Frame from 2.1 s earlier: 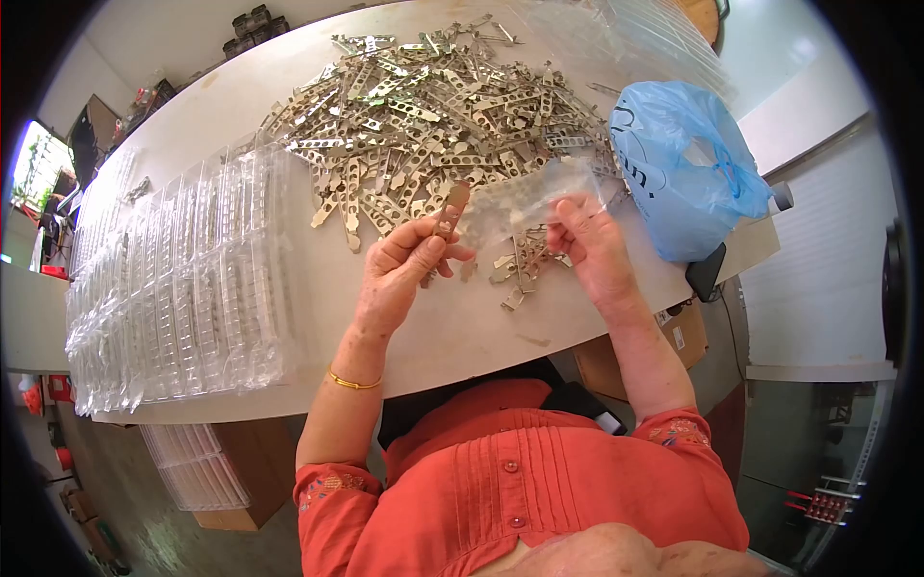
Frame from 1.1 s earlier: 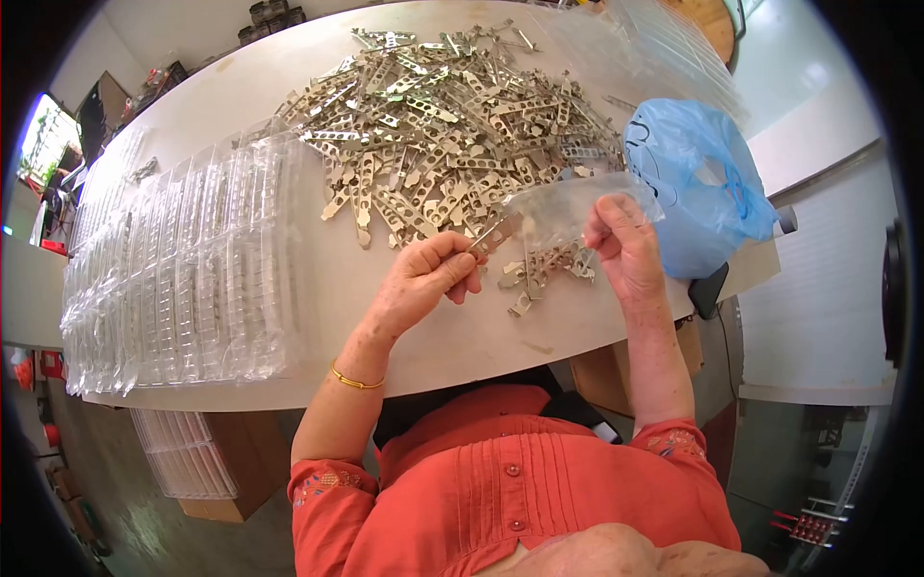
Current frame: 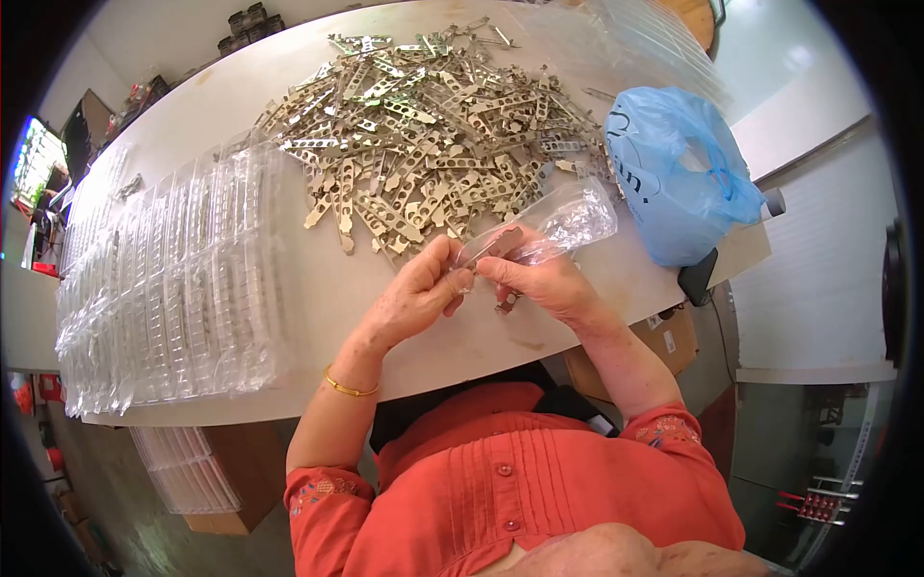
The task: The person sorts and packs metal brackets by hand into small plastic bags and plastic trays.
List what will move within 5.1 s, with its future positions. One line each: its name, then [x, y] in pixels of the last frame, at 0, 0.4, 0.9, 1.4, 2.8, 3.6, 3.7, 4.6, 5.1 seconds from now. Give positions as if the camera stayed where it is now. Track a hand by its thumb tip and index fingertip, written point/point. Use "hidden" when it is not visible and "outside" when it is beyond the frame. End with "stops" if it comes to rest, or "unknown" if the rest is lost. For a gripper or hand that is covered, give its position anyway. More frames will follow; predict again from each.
perforated metal bracket: [484, 252] [487, 257] [492, 260] [496, 265] [513, 241] [505, 258] [512, 254] [507, 248] [504, 248]
small clear plastic bag: [540, 231] [530, 242] [527, 248] [510, 262] [511, 249] [498, 257] [499, 252] [495, 250] [490, 249]
left hand: [471, 271]/[473, 269] [474, 265]/[470, 260] [461, 273]/[464, 271] [482, 276]/[482, 274] [473, 275]/[480, 259] [450, 246]/[445, 258] [439, 243]/[439, 255] [443, 242]/[449, 243] [431, 234]/[441, 240]
right hand: [487, 262]/[482, 249] [468, 286]/[467, 287] [491, 282]/[488, 249] [458, 307]/[458, 263] [552, 227]/[543, 230] [533, 253]/[532, 248] [537, 255]/[537, 249] [543, 246]/[538, 240] [541, 240]/[534, 241]

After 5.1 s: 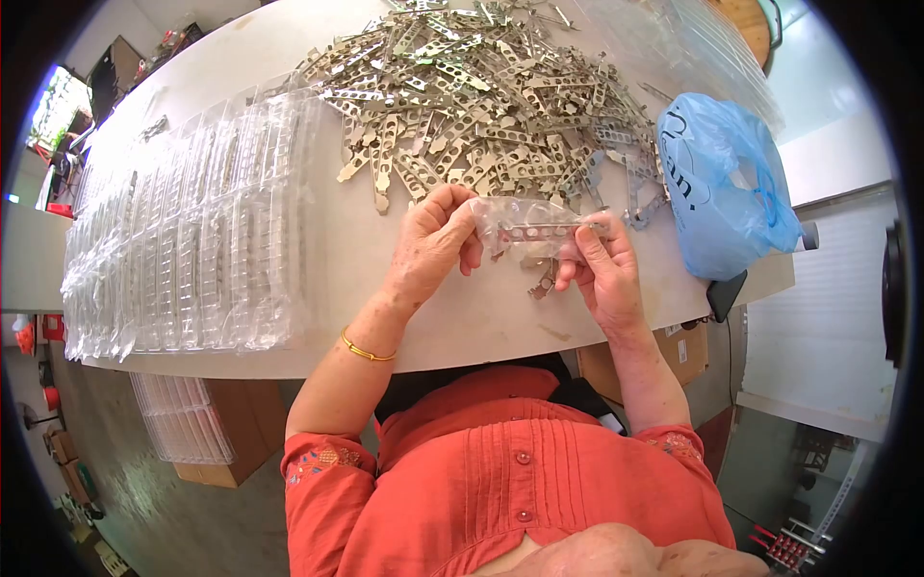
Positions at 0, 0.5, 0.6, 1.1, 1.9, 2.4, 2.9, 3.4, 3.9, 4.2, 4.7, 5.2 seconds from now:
perforated metal bracket: [552, 231] [561, 222] [562, 224] [565, 229] [559, 233] [577, 236] [624, 236] [580, 306] [118, 178] [102, 181] [136, 180] hidden
small clear plastic bag: [537, 229] [546, 228] [546, 228] [548, 232] [548, 231] [564, 239] [605, 235] [575, 307] [117, 180] [102, 181] [136, 180] hidden
left hand: [477, 205]/[486, 212] [485, 222]/[486, 231] [477, 216]/[481, 222] [511, 235]/[505, 208] [503, 233]/[489, 229] [507, 232]/[497, 228] [499, 224]/[495, 220] [535, 323]/[531, 313] [126, 212]/[127, 210] [106, 203]/[105, 203] [129, 200]/[130, 195] [133, 196]/[132, 195]
right hand: [590, 229]/[582, 228] [601, 226]/[592, 224] [600, 227]/[592, 224] [600, 226]/[593, 227] [586, 233]/[583, 224] [612, 234]/[609, 234] [660, 241]/[658, 243] [584, 309]/[587, 298] [671, 245]/[666, 231] stops

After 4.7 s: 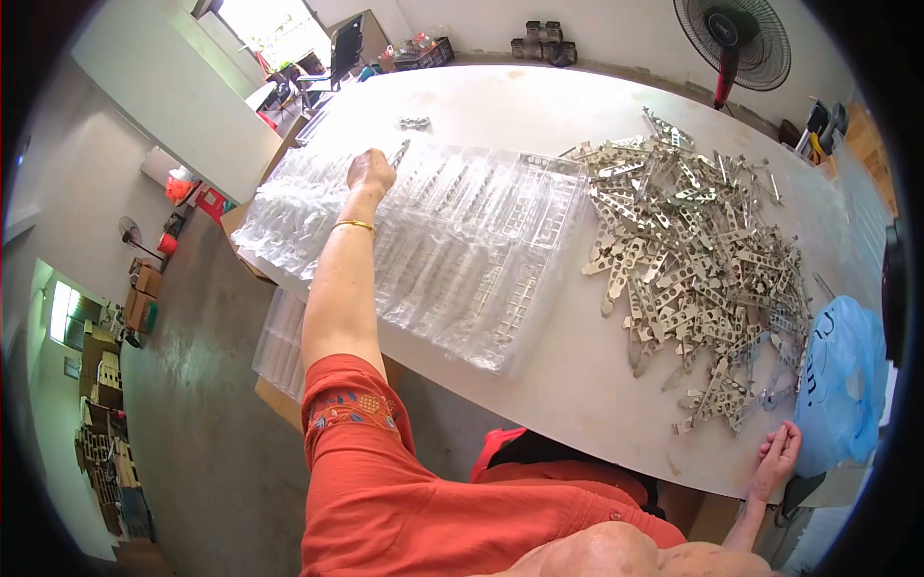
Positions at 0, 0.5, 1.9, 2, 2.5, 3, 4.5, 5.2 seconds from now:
left hand: [385, 171]/[385, 167] [391, 171]/[388, 168] [610, 442]/[615, 380] unknown
right hand: [786, 428]/[784, 423] [785, 428]/[783, 422] [781, 432]/[780, 429] [781, 432]/[779, 429] [731, 432]/[742, 418] [698, 410]/[710, 389] [684, 446]/[676, 453] [682, 438]/[679, 434]

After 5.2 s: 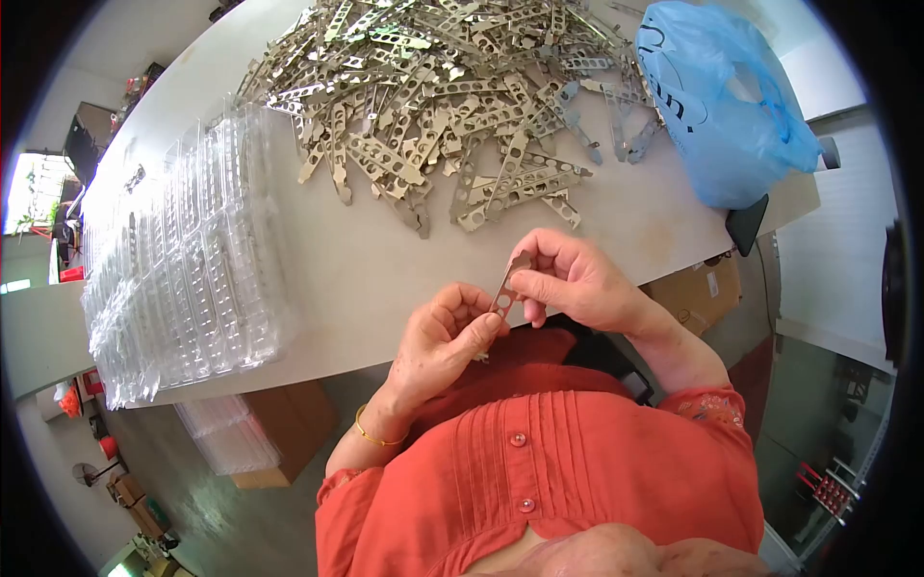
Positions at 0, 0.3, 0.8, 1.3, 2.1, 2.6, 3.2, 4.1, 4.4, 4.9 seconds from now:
perforated metal bracket: [502, 303] [472, 286] [440, 279] [436, 280] [440, 283] [439, 277] [459, 273] stops
perforated metal bracket: [507, 173] [507, 173] [501, 165] [503, 155] [473, 268] [489, 260] [481, 267] [474, 270] stops
left hand: [498, 316]/[497, 310] [472, 295]/[474, 293] [437, 281]/[441, 284] [425, 280]/[436, 282] [426, 282]/[434, 279] [427, 277]/[442, 275] [444, 272]/[457, 272] stops
right hand: [519, 277]/[515, 272] [522, 252]/[524, 236] [499, 229]/[498, 215] [524, 221]/[530, 214] [500, 295]/[514, 278] [495, 267]/[507, 272] [490, 269]/[499, 274] [482, 275]/[494, 278] stops

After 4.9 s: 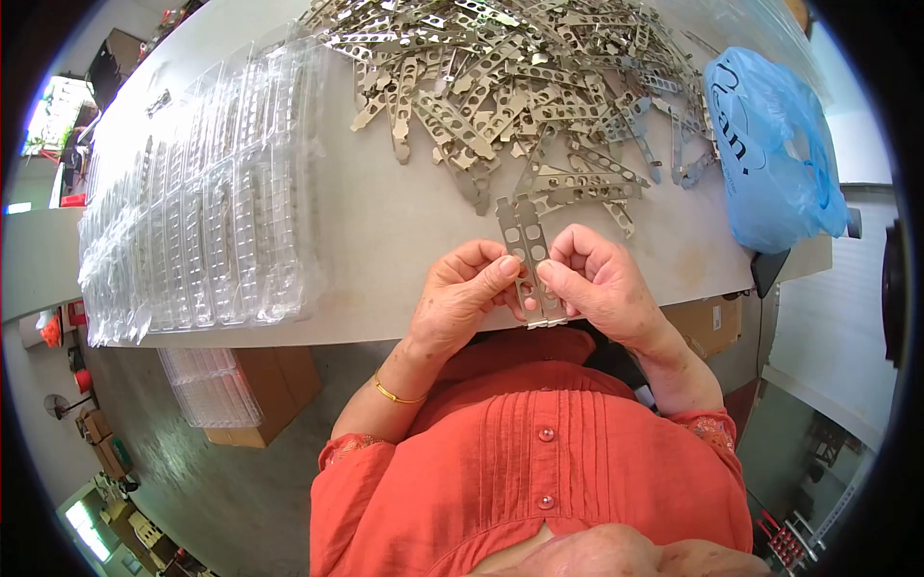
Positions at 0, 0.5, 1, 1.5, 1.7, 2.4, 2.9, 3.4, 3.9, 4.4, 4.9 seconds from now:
perforated metal bracket: [518, 260] [517, 261] [529, 269] [530, 271] [530, 273] [524, 274] [523, 274] [523, 274] [523, 275] [522, 273] [524, 283]
perforated metal bracket: [539, 260] [551, 253] [533, 266] [551, 268] [569, 260] [545, 276] [544, 277] [544, 277] [543, 278] [552, 278] [562, 279]
left hand: [505, 261]/[518, 263] [502, 261]/[514, 259] [518, 269]/[530, 272] [518, 276]/[525, 261] [523, 271]/[522, 242] [510, 260]/[520, 253] [510, 260]/[519, 251] [511, 263]/[519, 254] [509, 265]/[518, 256] [507, 260]/[513, 253] [512, 266]/[510, 262]
right hand: [549, 268]/[557, 273] [556, 263]/[564, 268] [551, 274]/[556, 278] [557, 287]/[564, 288] [574, 271]/[582, 274] [553, 285]/[561, 288] [551, 289]/[559, 291] stops

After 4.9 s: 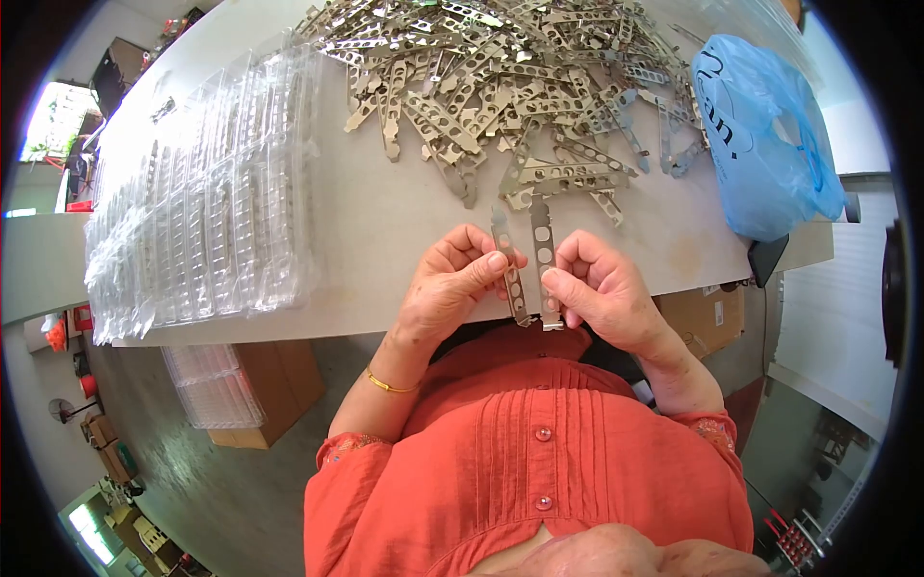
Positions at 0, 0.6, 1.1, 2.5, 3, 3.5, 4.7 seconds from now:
perforated metal bracket: [510, 270] [510, 272] [516, 277] [503, 260] [523, 297] [552, 325] [535, 253]
perforated metal bracket: [546, 264] [526, 277] [521, 280] [505, 261] [525, 298] [553, 327] [535, 253]
left hand: [497, 253]/[495, 250] [511, 267]/[498, 258] [513, 267]/[500, 258] [484, 247]/[509, 239] [513, 279]/[532, 275] [545, 323]/[558, 309] [543, 262]/[550, 269]
right hand: [553, 274]/[561, 278] [534, 289]/[544, 291] [527, 291]/[538, 295] [549, 327]/[551, 292] [566, 275]/[565, 248] [570, 307]/[564, 290] [814, 138]/[804, 131]

